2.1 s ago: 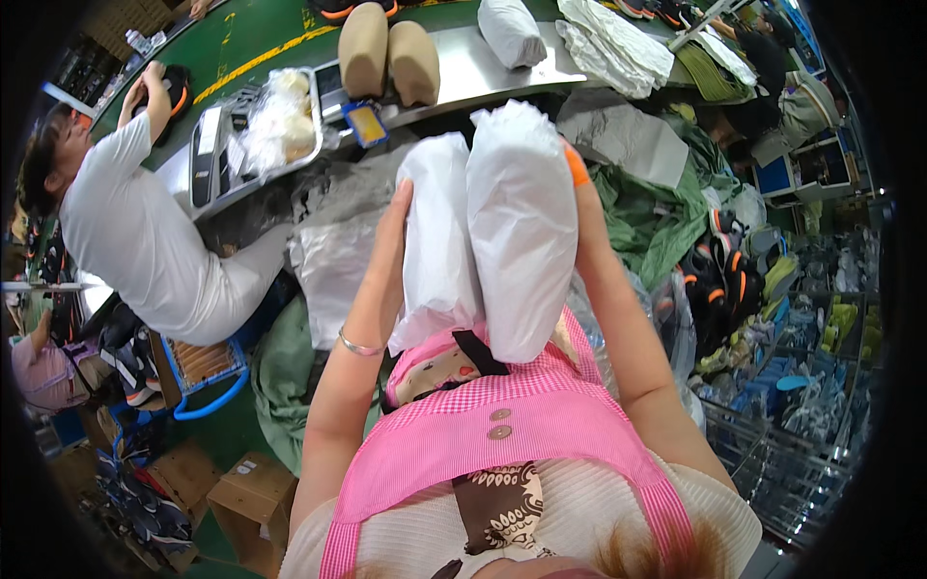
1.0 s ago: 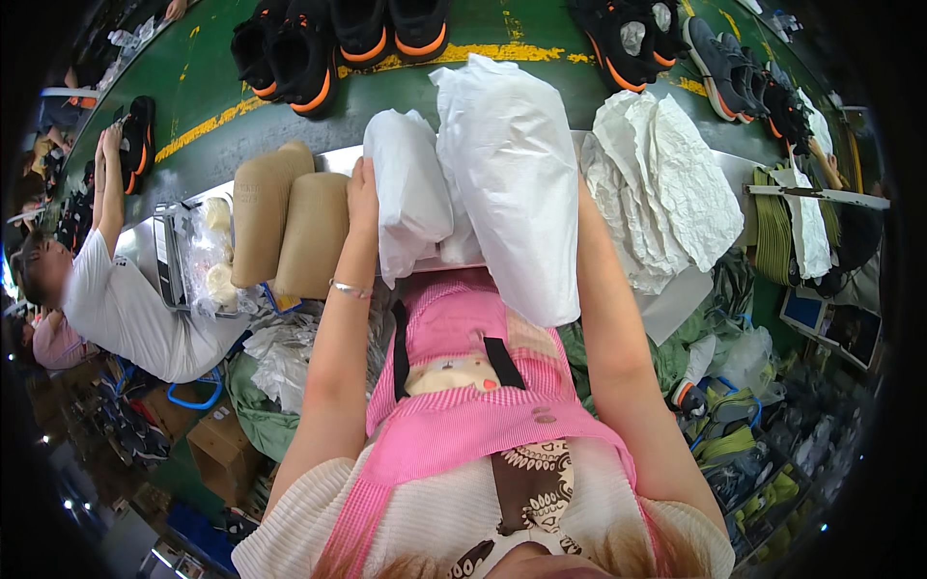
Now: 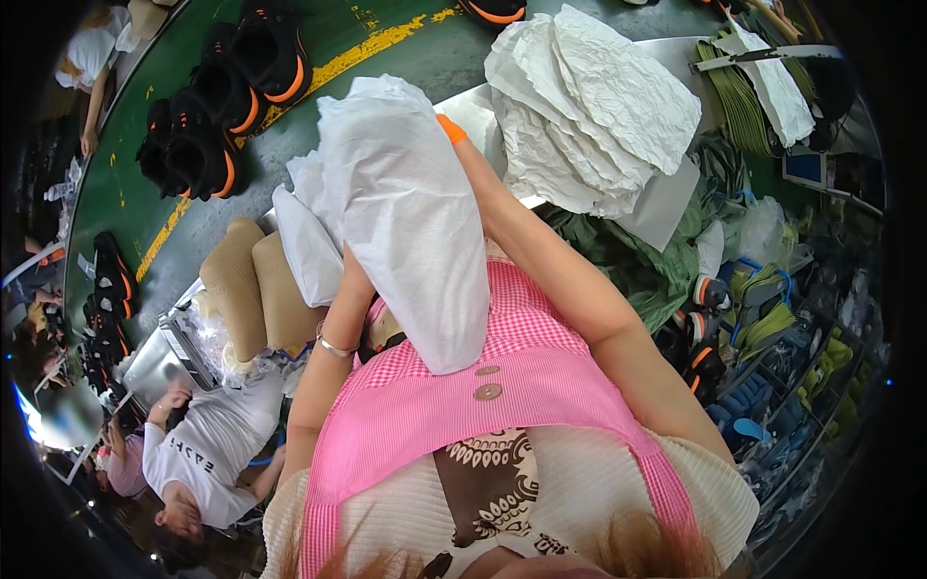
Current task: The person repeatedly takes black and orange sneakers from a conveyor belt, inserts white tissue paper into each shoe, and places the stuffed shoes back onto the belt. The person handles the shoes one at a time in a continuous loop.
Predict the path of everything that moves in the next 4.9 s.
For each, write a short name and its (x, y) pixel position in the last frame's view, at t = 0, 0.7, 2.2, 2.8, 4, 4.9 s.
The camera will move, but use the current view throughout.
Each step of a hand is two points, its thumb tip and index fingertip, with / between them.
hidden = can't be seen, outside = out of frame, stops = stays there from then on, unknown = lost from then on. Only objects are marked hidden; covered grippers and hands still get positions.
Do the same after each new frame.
white tissue-wrapped shoe form: (306, 249) (306, 249) (306, 249) (334, 237) (367, 198) (366, 198)
tall stack of white wrapped shoe forms: (413, 217) (490, 189) (440, 173) (410, 154) (416, 147) (418, 144)
black and orange sneaker: (162, 148) (162, 148) (162, 148) (162, 148) (162, 148) (147, 182)
black and orange sneaker: (203, 145) (203, 145) (203, 145) (203, 145) (203, 145) (184, 193)
left hand: (399, 225)/(375, 191) (418, 192)/(400, 170) (400, 176)/(418, 168) (356, 241)/(306, 232) (415, 227)/(355, 193) (164, 203)/(139, 208)
right hand: (438, 117)/(400, 132) (478, 127)/(469, 126) (434, 216)/(440, 135) (411, 231)/(391, 186) (434, 219)/(411, 184) (588, 126)/(614, 104)

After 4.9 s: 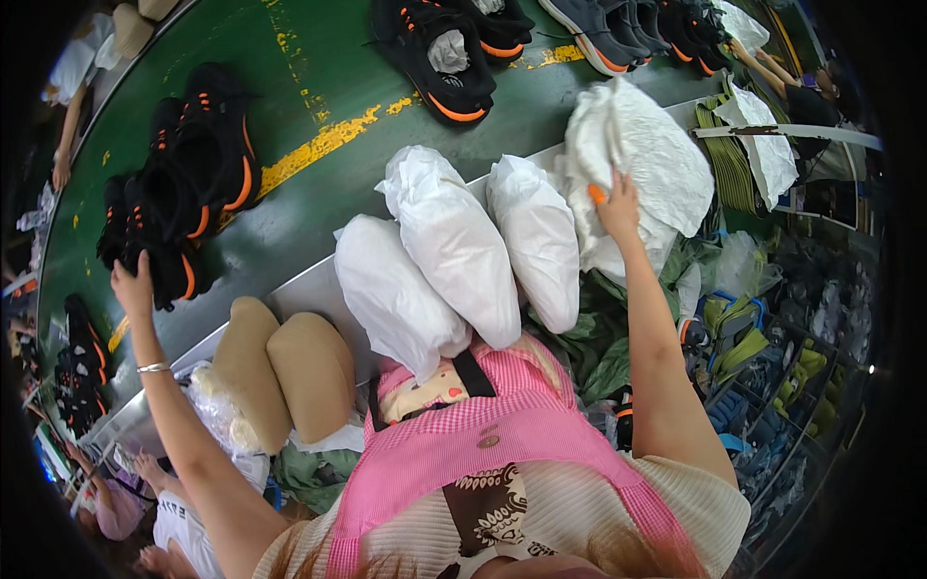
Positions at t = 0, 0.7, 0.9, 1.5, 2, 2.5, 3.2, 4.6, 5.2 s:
white tissue-wrapped shoe form: (394, 289) (394, 289) (394, 289) (394, 289) (394, 289) (394, 289) (394, 289) (400, 351) (547, 354)
black and orange sneaker: (123, 232) (116, 229) (113, 224) (147, 222) (252, 122) (259, 138) (270, 140) (253, 170) (253, 170)
black and orange sneaker: (164, 243) (156, 241) (158, 248) (203, 215) (334, 105) (325, 143) stops
black and orange sneaker: (174, 171) (174, 171) (174, 171) (207, 115) (373, 39) (345, 57) stops
black and orange sneaker: (220, 142) (220, 142) (220, 142) (271, 88) (440, 24) (409, 41) stops
left hand: (142, 254)/(114, 258) (142, 259)/(109, 257) (147, 275)/(129, 259) (175, 237)/(170, 216) (337, 124)/(312, 115) (243, 115)/(246, 113) (244, 102)/(260, 104) (369, 266)/(361, 217) (497, 360)/(484, 300)
right hand: (593, 188)/(618, 165) (670, 181)/(673, 162) (536, 106)/(513, 66) (247, 170)/(234, 160) (484, 67)/(444, 49) (264, 107)/(243, 89) (271, 89)/(259, 77) (398, 269)/(390, 217) (615, 319)/(611, 234)

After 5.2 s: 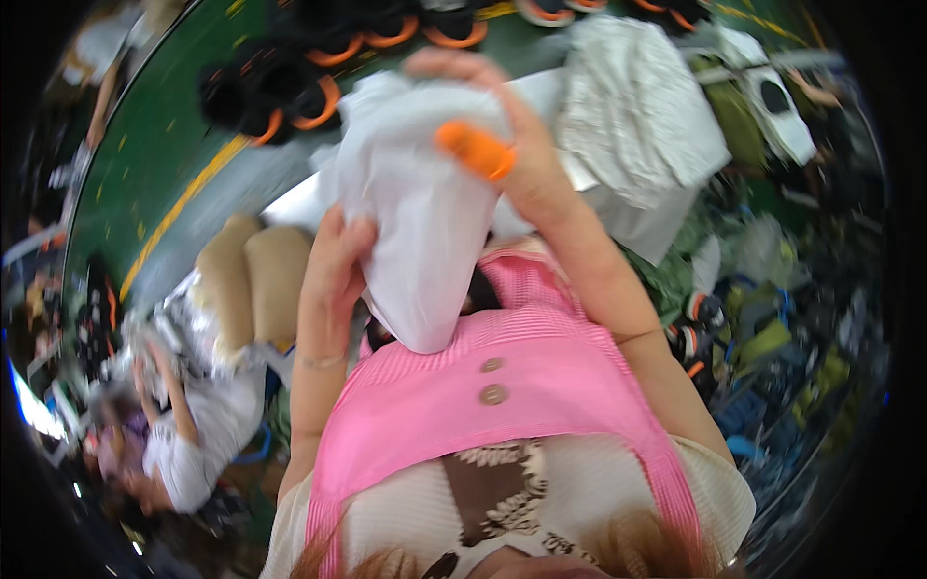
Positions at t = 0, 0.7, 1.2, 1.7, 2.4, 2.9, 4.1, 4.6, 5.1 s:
white tissue-wrapped shoe form: (420, 217) (445, 217) (514, 103) hidden hidden hidden outside hidden hidden
crinkled white tissue sheet: (652, 101) (671, 99) (780, 96) (603, 86) (608, 152) (676, 137) (595, 205) (638, 77) (617, 100)
left hand: (368, 219)/(384, 184) (401, 217)/(415, 194) (463, 71)/(473, 61) unknown
right hand: (424, 136)/(425, 72) (655, 112)/(658, 114) (823, 58)/(809, 41) (564, 30)/outside (627, 166)/(599, 153) (783, 170)/(782, 167) (695, 275)/(661, 263) outside outside

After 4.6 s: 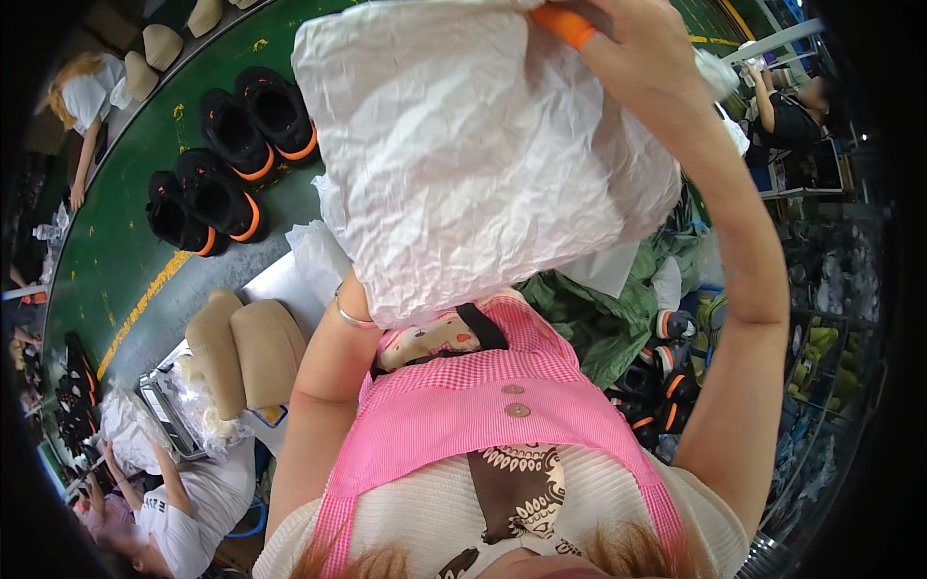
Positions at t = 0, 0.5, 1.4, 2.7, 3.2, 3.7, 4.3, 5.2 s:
crinkled white tissue sheet: (478, 159) (481, 178) (526, 167) (436, 21) (430, 46) (461, 54) (435, 114) (385, 161)
left hand: (479, 163)/(499, 148) (472, 179)/(492, 163) (474, 8)/(501, 15) outside (461, 86)/(438, 60) (435, 95)/(425, 75) (412, 139)/(398, 119) (301, 122)/(295, 122)
right hand: (558, 20)/outside (520, 54)/(513, 55) outside (523, 68)/(547, 27) (594, 124)/(533, 101) (566, 98)/(545, 75) (491, 115)/(451, 123) (432, 192)/(421, 127)

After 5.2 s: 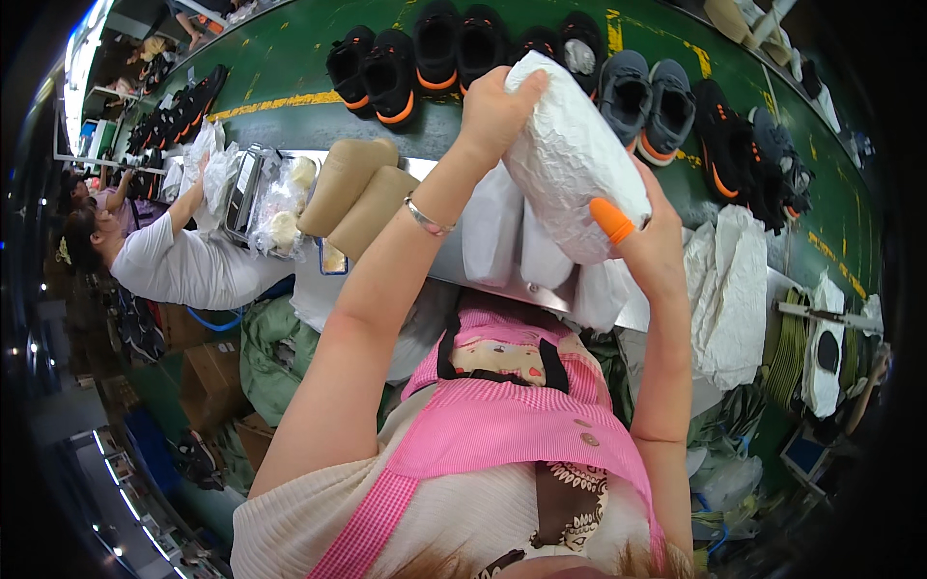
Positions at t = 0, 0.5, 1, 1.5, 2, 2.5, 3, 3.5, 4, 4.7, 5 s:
crinkled white tissue sheet: (577, 156) (493, 91) (578, 144) (606, 143) (551, 62) (423, 43) (374, 50) (374, 60) (365, 59) (354, 57) (361, 48)
black and orange sneaker: (350, 69) (329, 55) (346, 65) (405, 58) (433, 46) (386, 54) (377, 58) (381, 68) (360, 44) (361, 69) (365, 54)
black and orange sneaker: (390, 75) (372, 68) (387, 77) (454, 65) (481, 63) (398, 46) stops
black and orange sneaker: (437, 46) (437, 46) (437, 46) (437, 46) (437, 46) (437, 46) (437, 46) (437, 46) (437, 46) (437, 46) (455, 38)
black and orange sneaker: (482, 43) (482, 43) (482, 43) (482, 43) (482, 43) (482, 43) (482, 43) (482, 43) (482, 43) (482, 43) (513, 44)
left hand: (535, 74)/(531, 72) (377, 70)/(354, 68) (374, 87)/(371, 84) (451, 87)/(443, 81) (466, 78)/(458, 71) (396, 60)/(380, 27) (388, 54)/(397, 43) (389, 46)/(397, 36) (363, 51)/(371, 37) (356, 78)/(340, 54) (360, 33)/(357, 12)
right hand: (592, 206)/(623, 154) (528, 137)/(574, 104) (620, 201)/(653, 185) (638, 204)/(670, 191) (575, 113)/(628, 82) (459, 76)/(500, 29) (404, 74)/(419, 34) (400, 67)/(403, 50) (376, 70)/(375, 60) (367, 63)/(372, 53) (470, 26)/(473, 16)

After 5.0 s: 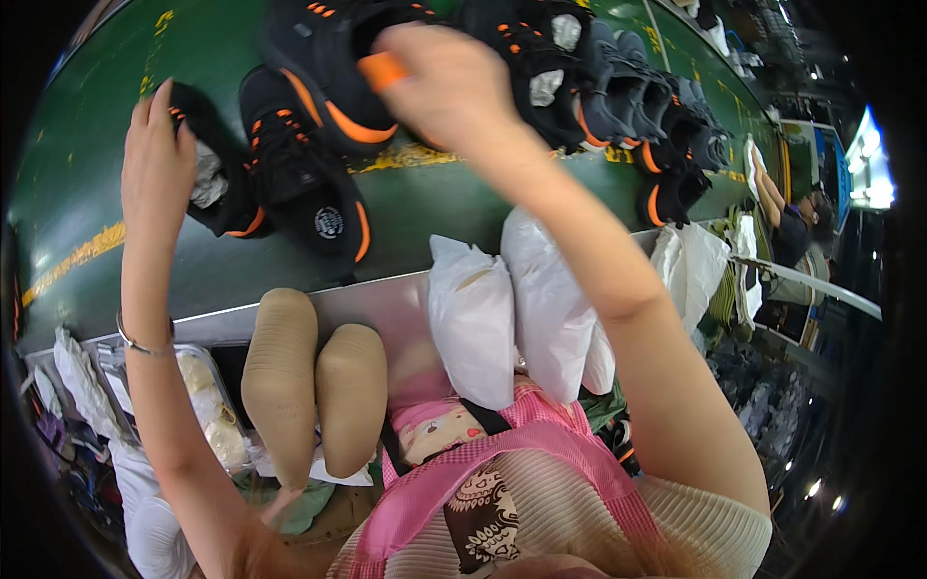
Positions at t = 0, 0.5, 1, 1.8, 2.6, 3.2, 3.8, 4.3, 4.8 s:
white tissue-wrapped shoe form: (472, 321) (472, 321) (472, 321) (472, 321) (472, 321) (472, 321) (472, 321) (526, 337) (545, 329)
black and orange sneaker: (207, 162) (358, 113) stops
black and orange sneaker: (304, 174) (304, 174) (304, 174) hidden (436, 186) (454, 152) (471, 141) stops
black and orange sneaker: (333, 72) (338, 61) (422, 62) hidden (493, 58) stops
black and orange sneaker: (427, 72) (441, 64) (515, 77) hidden (555, 94) stops
black and orange sneaker: (533, 75) (513, 85) (626, 86) (469, 184) (230, 197) stops
black and orange sneaker: (562, 32) (556, 43) (679, 77) (264, 148) (231, 98) stops
left hand: (186, 120)/(171, 79) (403, 90)/(368, 89) (486, 89)/(457, 91) (272, 179)/(231, 160) (416, 136)/(397, 110) (444, 105)/(439, 72) (585, 259)/(576, 253) (609, 348)/(592, 311) (652, 325)/(631, 299)
right hand: (390, 73)/(391, 52) (528, 91)/(547, 62) (626, 65)/(612, 61) outside (321, 104)/(296, 65) (452, 86)/(446, 74) (594, 291)/(605, 267) (672, 321)/(659, 290) (691, 254)/(699, 240)

